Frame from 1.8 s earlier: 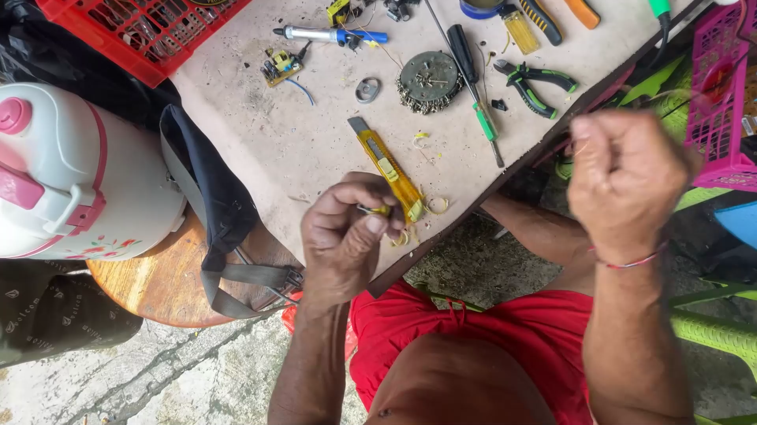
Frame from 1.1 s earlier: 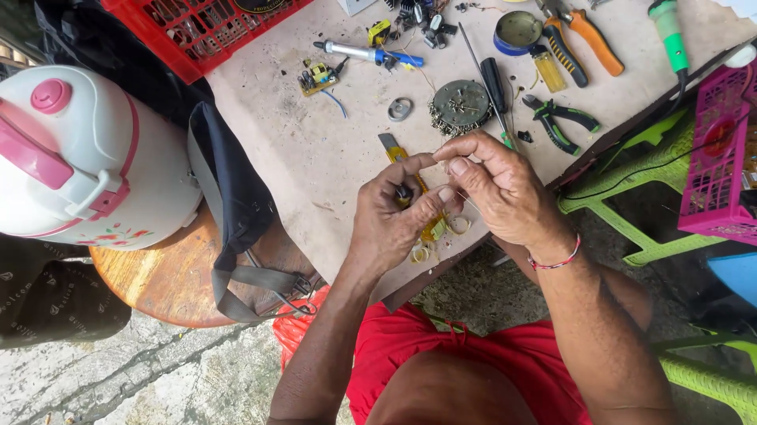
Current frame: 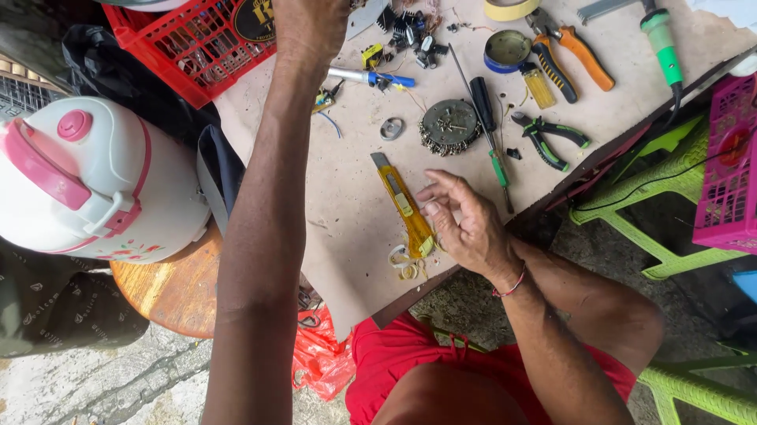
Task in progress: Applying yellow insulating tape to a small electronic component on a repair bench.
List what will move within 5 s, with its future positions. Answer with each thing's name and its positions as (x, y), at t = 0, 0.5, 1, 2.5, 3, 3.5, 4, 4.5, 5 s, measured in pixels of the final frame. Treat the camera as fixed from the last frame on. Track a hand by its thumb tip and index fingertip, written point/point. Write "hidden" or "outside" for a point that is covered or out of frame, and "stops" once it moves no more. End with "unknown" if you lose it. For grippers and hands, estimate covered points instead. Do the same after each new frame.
small yellow-taped transformer: hidden hidden (357, 150) (429, 220) (435, 227) (432, 227) (432, 245) (435, 232) (421, 229)
left hand: outside/(340, 2) outside (356, 155)/(370, 133) (441, 229)/(442, 206) (442, 242)/(446, 214) (437, 240)/(439, 212) (438, 265)/(441, 230) (422, 250)/(436, 205) (409, 236)/(421, 201)
right hand: (434, 204)/(428, 172) (443, 209)/(427, 193) (444, 203)/(433, 194) (466, 235)/(464, 206) (473, 228)/(472, 226) (450, 232)/(461, 223) (452, 251)/(456, 255) (468, 264)/(476, 259) (487, 261)/(492, 258)

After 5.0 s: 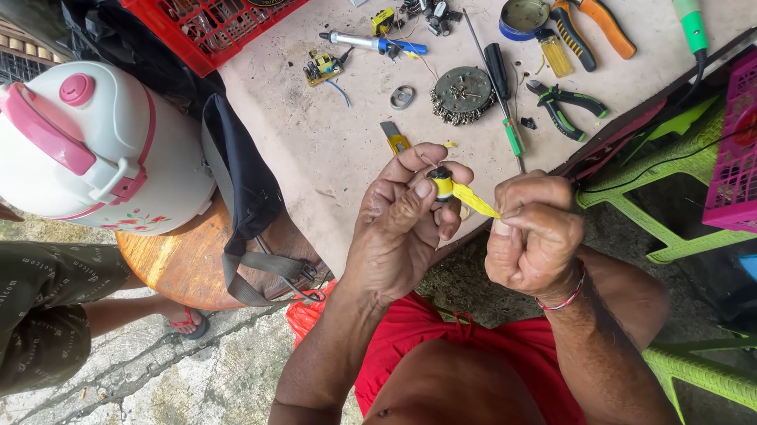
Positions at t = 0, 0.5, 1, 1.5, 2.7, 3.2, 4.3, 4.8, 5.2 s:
small yellow-taped transformer: (441, 184) (450, 192) (455, 206) (457, 207) (435, 188) (449, 197) (403, 120) (396, 119) (370, 115)
short yellow tape strip: (475, 201) (474, 195) (482, 197) (511, 193) hidden hidden (433, 175) stops
left hand: (430, 190)/(442, 157) (456, 203)/(448, 185) (461, 220)/(469, 193) (468, 211)/(465, 186) (431, 206)/(431, 176) (453, 216)/(446, 187) (408, 123)/(394, 118) (407, 123)/(385, 124) (379, 121)/(362, 128)
right hand: (507, 219)/(513, 215) (473, 215)/(478, 175) (497, 194)/(497, 188) (516, 185)/(505, 186) (450, 194)/(446, 184) (471, 199)/(466, 195) unknown

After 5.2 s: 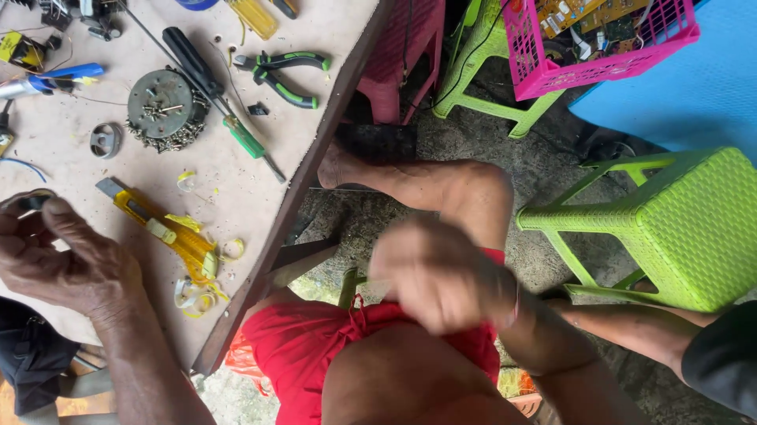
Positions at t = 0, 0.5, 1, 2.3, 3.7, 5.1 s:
yellow utility knife: (162, 230) (162, 230) (162, 230) (162, 230) (162, 230) (113, 200)
small yellow-taped transformer: (33, 203) hidden hidden (62, 209) outside outside
left hand: (49, 206)/(42, 219) (37, 210)/(68, 217) (45, 212)/(65, 216) (75, 210)/(55, 218) outside (5, 311)/outside
right hand: (426, 253)/(433, 249) (455, 170)/(459, 163) (460, 166)/(460, 160) (491, 166)/(488, 167) (475, 205)/(515, 177) (49, 185)/(40, 162)

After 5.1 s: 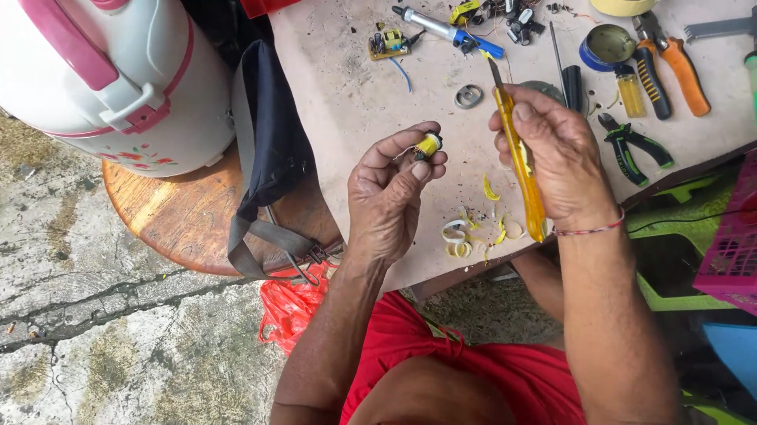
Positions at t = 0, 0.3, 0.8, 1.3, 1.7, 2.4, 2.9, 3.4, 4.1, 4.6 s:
yellow utility knife: (520, 153) (514, 218) (538, 242) (538, 249) (544, 244) (583, 244) (637, 278) (630, 261) (643, 261) (650, 250)
small yellow-taped transformer: (427, 146) (458, 169) (510, 211) (518, 223) (527, 221) (541, 230) (542, 253) (548, 245) (556, 239) (553, 238)
left hand: (426, 168)/(420, 140) (447, 188)/(454, 157) (504, 226)/(506, 200) (522, 238)/(515, 219) (530, 237)/(526, 215) (545, 247)/(538, 216) (548, 280)/(544, 241) (549, 270)/(553, 234) (578, 262)/(564, 217) (553, 243)/(572, 220)
right hand: (517, 120)/(499, 100) (507, 223)/(502, 173) (532, 254)/(525, 201) (541, 259)/(535, 215) (559, 254)/(545, 217) (600, 247)/(581, 211) (557, 281)/(600, 225) (570, 248)/(601, 225) (598, 249)/(629, 242) (621, 237)/(642, 226)

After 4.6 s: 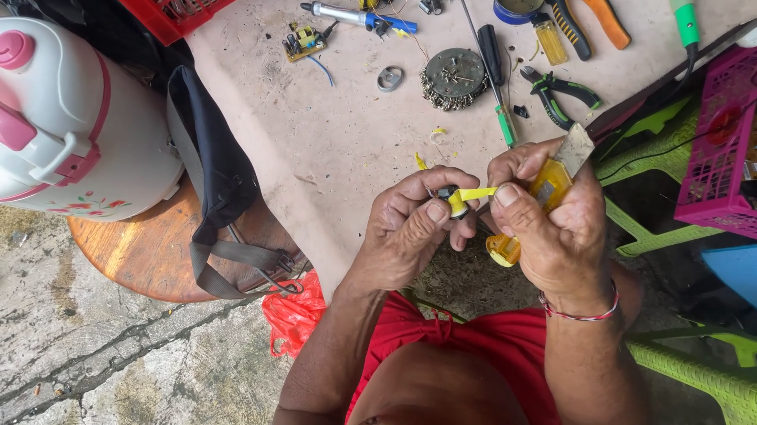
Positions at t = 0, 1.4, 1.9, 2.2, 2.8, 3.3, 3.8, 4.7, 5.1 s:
yellow utility knife: (544, 195) (563, 190) (573, 177) (587, 172) (640, 162) (478, 148) (465, 187) (456, 199) (465, 194)
small yellow-taped transformer: (453, 202) (432, 188) (423, 183) (414, 183) (392, 179) (403, 180) (391, 179) (394, 177) (405, 182)
long yellow tape strip: (477, 194) (476, 178) (491, 162) (485, 166) (584, 188) (444, 184) (442, 239) (409, 239) (422, 239)
left hand: (445, 207)/(474, 179) (441, 208)/(431, 174) (428, 195)/(420, 164) (416, 194)/(407, 152) (399, 194)/(401, 162) (399, 195)/(399, 166) (387, 191)/(391, 160) (400, 199)/(386, 154) (414, 207)/(401, 159)
right hand: (509, 188)/(531, 173) (525, 179)/(546, 169) (536, 158)/(557, 154) (550, 152)/(574, 152) (602, 141)/(620, 140) (469, 137)/(452, 128) (442, 171)/(429, 164) (419, 182)/(412, 170) (424, 188)/(426, 182)

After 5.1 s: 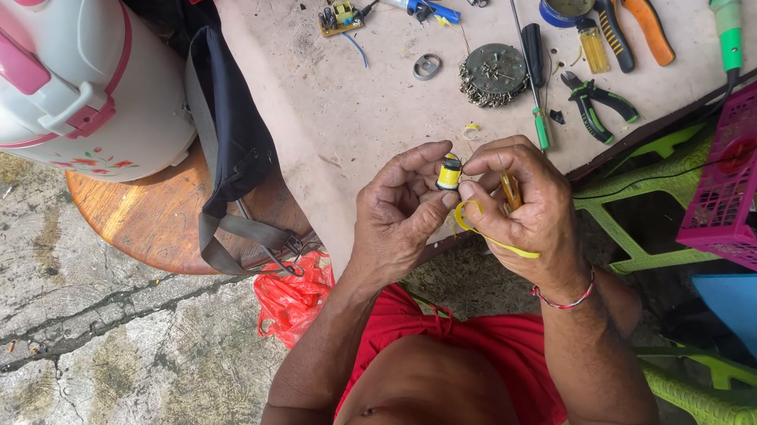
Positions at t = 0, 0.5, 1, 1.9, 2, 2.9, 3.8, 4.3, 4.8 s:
yellow utility knife: (511, 192) (550, 187) (534, 173) (459, 103) (453, 111) (466, 36) (500, 19) (524, 175) (513, 194)
small yellow-taped transformer: (448, 174) (462, 173) (477, 186) (401, 155) (394, 145) (435, 134) (439, 127) (453, 142) (465, 160)
long yellow tape strip: (483, 234) (526, 230) (515, 218) (452, 158) (437, 168) (490, 158) (490, 158) (490, 158) hidden
left hand: (455, 200)/(445, 149) (468, 199)/(458, 147) (486, 198)/(493, 171) (386, 165)/(398, 139) (386, 161)/(395, 133) (436, 146)/(441, 116) (441, 139)/(440, 111) (454, 157)/(437, 128) (465, 176)/(452, 143)
right hand: (468, 181)/(472, 175) (501, 172)/(504, 169) (495, 192)/(513, 156) (432, 117)/(441, 55) (435, 124)/(437, 70) (452, 46)/outside (482, 39)/outside (505, 188)/(510, 124) (503, 201)/(493, 155)

